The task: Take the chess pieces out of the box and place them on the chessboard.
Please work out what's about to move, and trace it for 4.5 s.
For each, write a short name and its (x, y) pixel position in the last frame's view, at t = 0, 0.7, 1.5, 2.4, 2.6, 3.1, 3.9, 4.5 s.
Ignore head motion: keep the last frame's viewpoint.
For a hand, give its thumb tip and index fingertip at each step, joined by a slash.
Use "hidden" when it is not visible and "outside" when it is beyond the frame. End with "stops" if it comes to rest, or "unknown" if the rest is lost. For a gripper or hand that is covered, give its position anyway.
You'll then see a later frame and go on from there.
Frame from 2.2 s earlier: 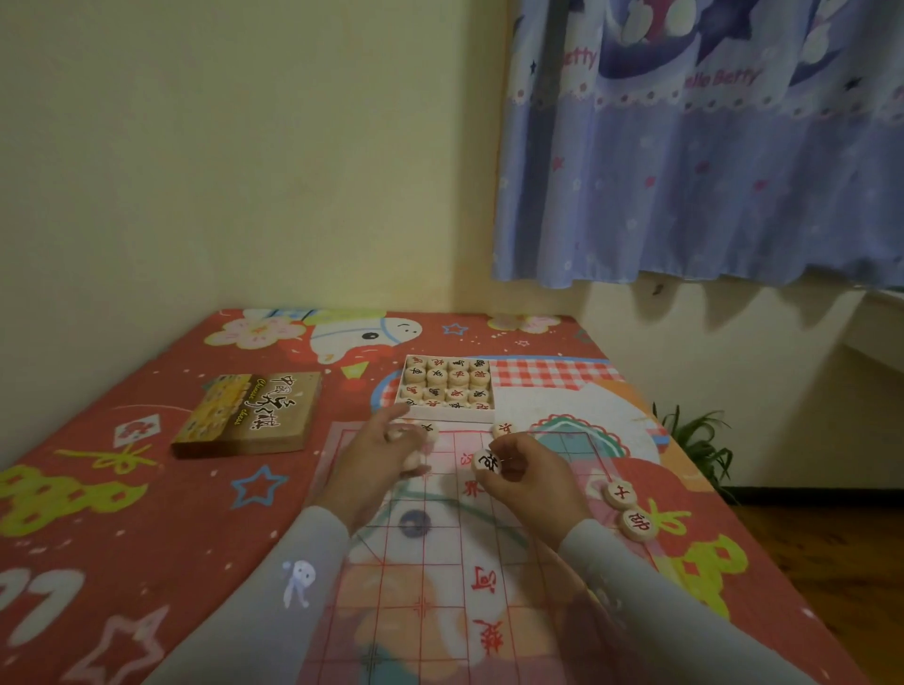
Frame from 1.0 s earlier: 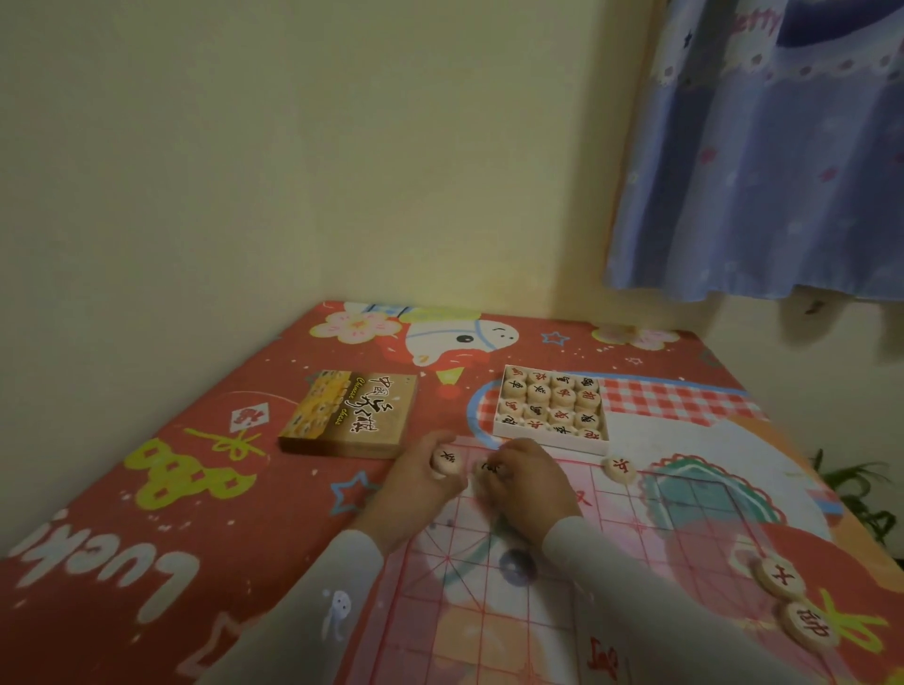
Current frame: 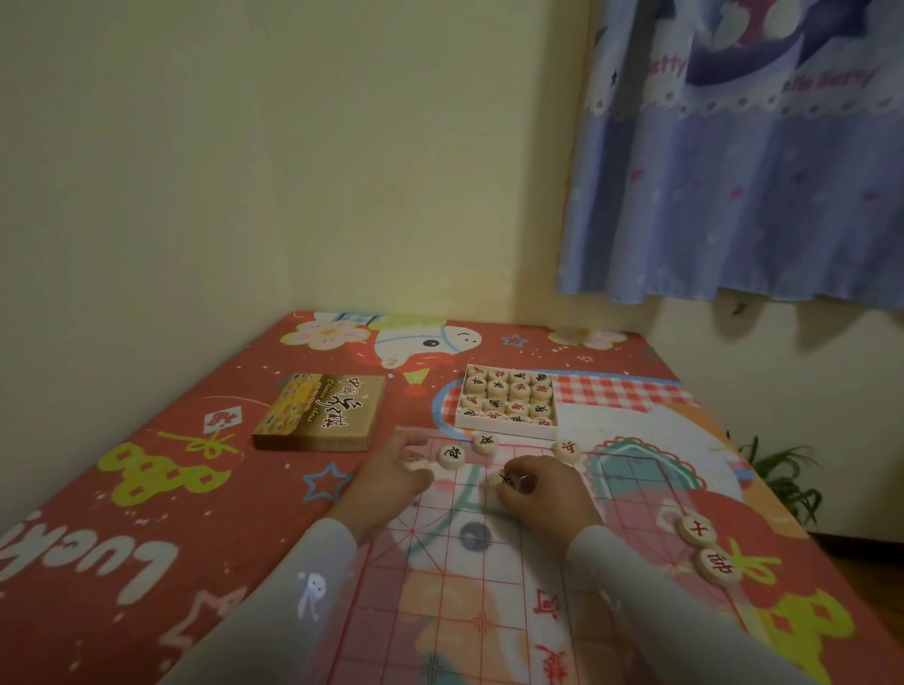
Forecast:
round wooden chess piece, black soldier: (506, 482) hidden hidden (483, 482) stops
round wooden chess piece, red soldier: (417, 452) (459, 468) (581, 488) stops
round wooden chess piece, black advisor: (417, 465) (441, 471) (471, 479) (361, 485) (367, 494) (387, 498) hidden hidden
left hand: (430, 477)/(432, 441) (464, 497)/(476, 440) (489, 495)/(492, 448) (373, 493)/(372, 477) (380, 506)/(377, 495) (398, 455)/(401, 463) (480, 384)/(483, 376) (502, 385)/(503, 373)
right hand: (501, 480)/(500, 470) (454, 468)/(467, 460) (578, 484)/(583, 469) (469, 480)/(473, 439) (450, 475)/(458, 432) (497, 417)/(503, 406) (516, 370)/(522, 368) (539, 385)/(540, 381)

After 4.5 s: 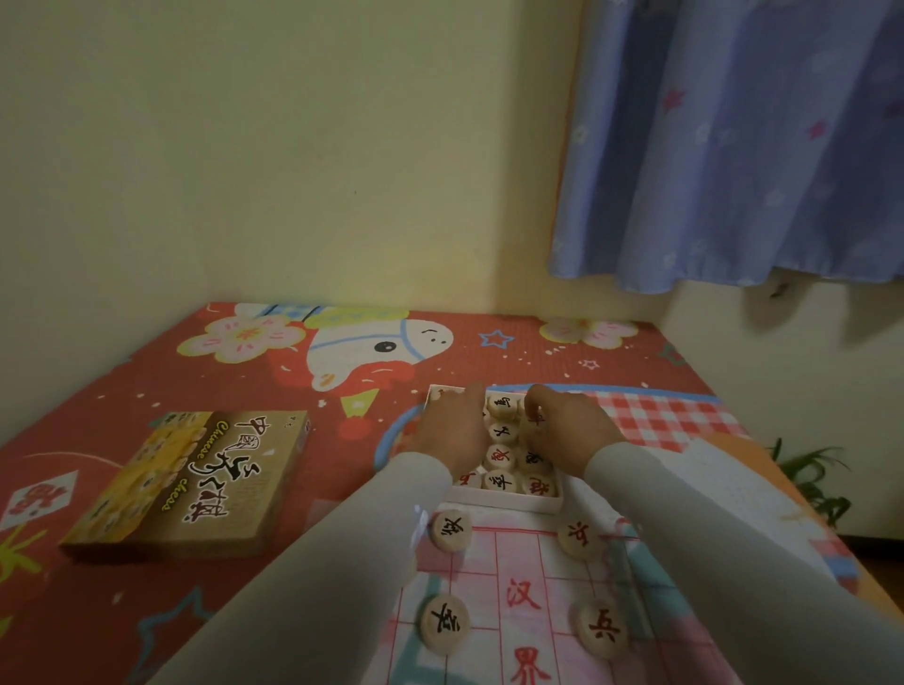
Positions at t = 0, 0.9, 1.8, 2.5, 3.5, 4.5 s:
round wooden chess piece, red chariot: hidden hidden hidden hidden (338, 640) (397, 595)
round wooden chess piece, red elephant: hidden hidden hidden hidden (340, 669) (294, 676)
left hand: (477, 422)/(478, 403) (450, 392)/(453, 371) (478, 401)/(481, 375) (486, 416)/(472, 383) (381, 604)/(412, 623) (347, 639)/(385, 645)
right hand: (531, 421)/(533, 416) (527, 402)/(531, 388) (497, 407)/(503, 378) (499, 432)/(497, 388) outside/(316, 643) (374, 623)/(390, 543)

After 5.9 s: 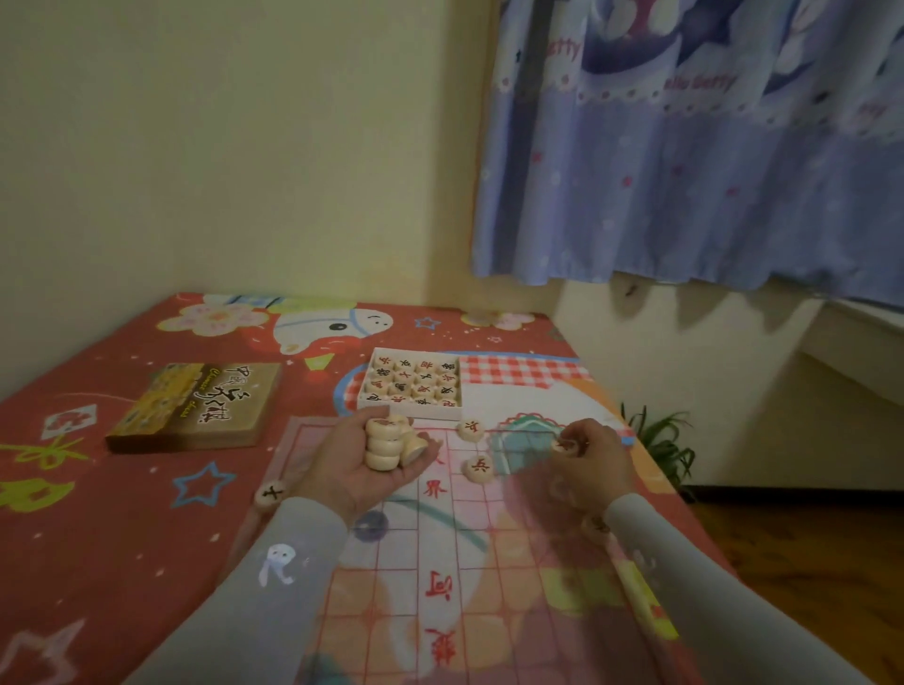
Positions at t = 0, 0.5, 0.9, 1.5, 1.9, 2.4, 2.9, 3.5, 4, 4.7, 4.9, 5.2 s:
round wooden chess piece, red chariot: (565, 446) (554, 427) stops
round wooden chess piece, red elephant: (386, 428) (418, 417) (430, 431) (441, 434) (589, 449) (572, 469) stops
round wooden chess piece, black elephant: (384, 445) (412, 438) (425, 452) (424, 469) (420, 469) (420, 471) (431, 472) (381, 431) (296, 457) (289, 467) stops
round wooden chess piece, black horse: (381, 460) (409, 453) (422, 466) (419, 485) (416, 487) (416, 490) (424, 490) (327, 469) (155, 486) (205, 487) (237, 483) (255, 466)
round wooden chess piece, black chariot: hidden hidden hidden hidden hidden hidden hidden hidden (156, 446) (203, 444) (198, 445) (190, 448)
round wooden chess piece, black soldier: hidden hidden hidden hidden hidden hidden hidden hidden (164, 456) (210, 456) (205, 457) (197, 460)
round wooden chess piece, red horse: hidden hidden hidden hidden hidden hidden hidden hidden (176, 465) (222, 466) (216, 467) (208, 469)
round wooden chess piece, red cannon: hidden hidden hidden hidden hidden hidden hidden hidden (188, 472) (232, 472) (226, 474) (218, 476)
left hand: (399, 405)/(415, 420) (429, 399)/(442, 413) (448, 413)/(457, 422) (443, 430)/(462, 430) (441, 429)/(453, 443) (438, 429)/(451, 443) (446, 433)/(470, 444) (341, 418)/(370, 424) (157, 423)/(182, 434) (205, 426)/(228, 436) (245, 431)/(267, 442) (250, 429)/(280, 437)
right hand: (555, 455)/(558, 440) (548, 425)/(553, 425) (472, 408)/(480, 417) (441, 423)/(449, 407) (580, 451)/(589, 439) (564, 466)/(578, 475) (438, 478)/(435, 460) (378, 440)/(380, 426) (285, 457)/(292, 456) (248, 438)/(247, 441) (217, 497)/(224, 479) (244, 484)/(244, 463)

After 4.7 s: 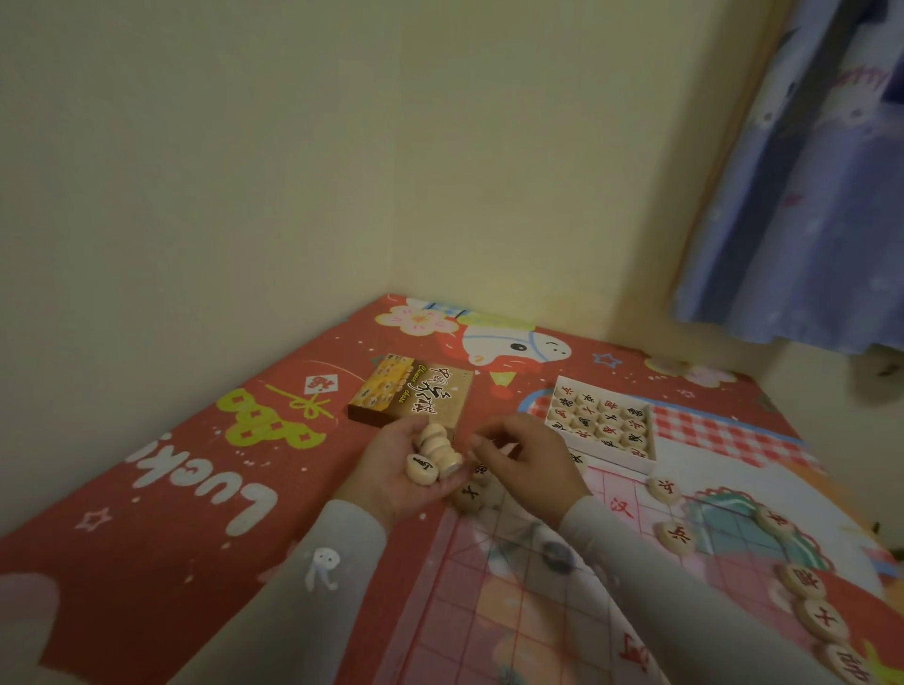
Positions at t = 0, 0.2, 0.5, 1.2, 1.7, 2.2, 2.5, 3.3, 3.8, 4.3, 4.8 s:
round wooden chess piece, black horse: (421, 469) (452, 475) (473, 466) (499, 446) (484, 447) hidden hidden (485, 449) stops
round wooden chess piece, black chariot: (431, 432) (426, 432) (419, 433) (403, 434) (405, 434) (483, 468) (534, 458) (520, 436) (491, 426) stops
round wooden chess piece, black soldier: (436, 445) (431, 445) (424, 444) (408, 444) (409, 444) (481, 486) (497, 452) hidden hidden hidden hidden
round wooden chess piece, red horse: (444, 456) (438, 456) (430, 455) (413, 453) (415, 455) (478, 498) (486, 486) (426, 460) (415, 453) (417, 461) (437, 455)
round wooden chess piece, red cannon: (451, 465) (445, 464) (437, 464) (419, 463) (420, 464) (476, 511) (482, 500) (424, 470) (413, 465) (415, 473) (434, 469)
left hand: (436, 418)/(453, 432) (466, 431)/(488, 447) (470, 431)/(496, 445) (406, 417)/(419, 427) (408, 418)/(419, 431) (494, 460)/(498, 461) (489, 412)/(522, 442) (427, 440)/(445, 428) (416, 437)/(424, 424) (419, 440)/(430, 429) (442, 421)/(449, 424)
right hand: (473, 439)/(471, 441) (452, 485)/(455, 471) (474, 481)/(476, 462) (497, 447)/(495, 444) (491, 435)/(490, 451) (485, 467)/(486, 460) (522, 471)/(528, 424) (514, 440)/(513, 428) (487, 425)/(500, 434) (481, 440)/(491, 429) (490, 417)/(494, 407)

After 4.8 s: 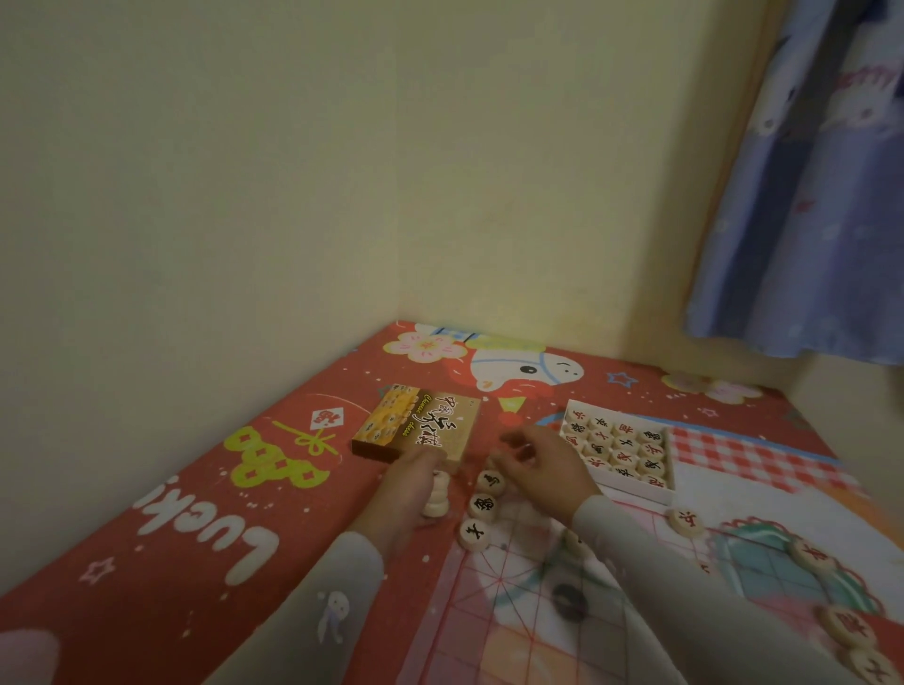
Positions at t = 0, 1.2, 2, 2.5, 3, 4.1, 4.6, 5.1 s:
round wooden chess piece, black soldier: hidden (615, 523) (573, 597) (580, 606) stops
round wooden chess piece, red horse: (438, 494) hidden hidden (583, 557) (623, 559) outside outside (840, 585)
round wooden chess piece, red cannon: (435, 508) hidden hidden hidden (560, 553) (697, 591) (719, 601) (655, 533)
left hand: (442, 457)/(449, 460) (526, 480)/(526, 472) (514, 516)/(514, 496) (608, 600)/(615, 523) (597, 584)/(602, 513) (731, 629)/(729, 587) (764, 637)/(752, 597) (692, 552)/(682, 525)
right hand: (492, 451)/(497, 439) (612, 547)/(616, 524) (584, 612)/(582, 606) (591, 553)/(600, 546) (617, 568)/(624, 543) outside outside (835, 572)/(848, 576)

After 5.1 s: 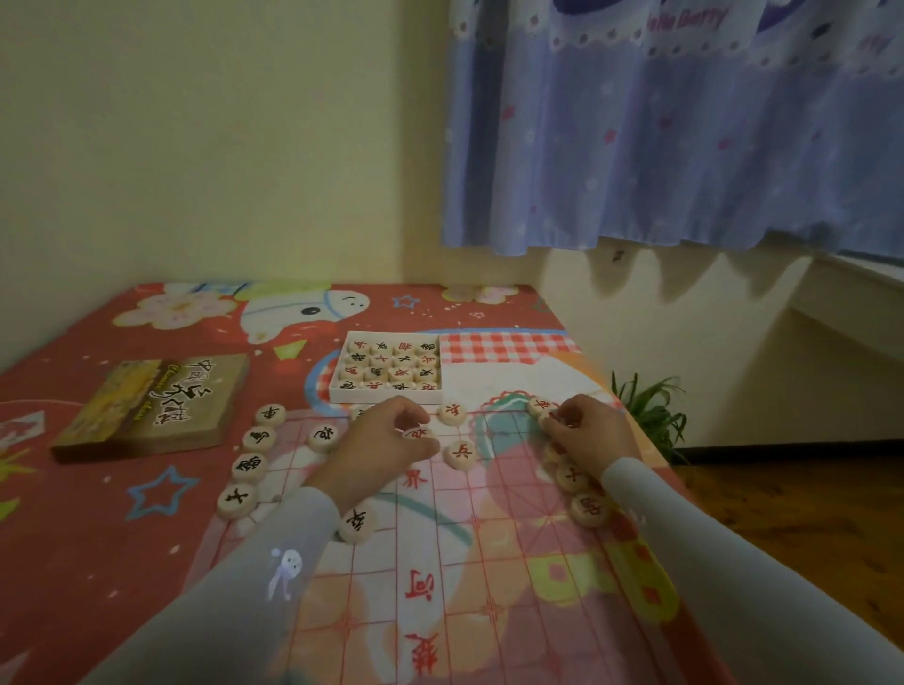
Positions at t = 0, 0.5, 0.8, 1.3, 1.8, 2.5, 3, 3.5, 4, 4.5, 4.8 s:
round wooden chess piece, red cannon: (415, 432) (432, 427) (496, 418) (492, 430) stops
left hand: (440, 437)/(431, 418) (455, 434)/(447, 420) (496, 422)/(497, 414) (460, 383)/(455, 386) (346, 361)/(349, 361) (350, 369)/(354, 361) (363, 391)/(349, 378) (386, 364)/(383, 358) (373, 363)/(374, 360) (381, 383)/(379, 377) (375, 377)/(380, 349)
right hand: (546, 413)/(556, 414) (541, 415)/(550, 421) (563, 400)/(560, 405) (517, 367)/(514, 373) (403, 366)/(400, 364) (407, 354)/(409, 346) (416, 369)/(413, 361) (415, 384)/(404, 373) (420, 374)/(413, 377) (400, 372)/(390, 374) (399, 379)/(390, 358)

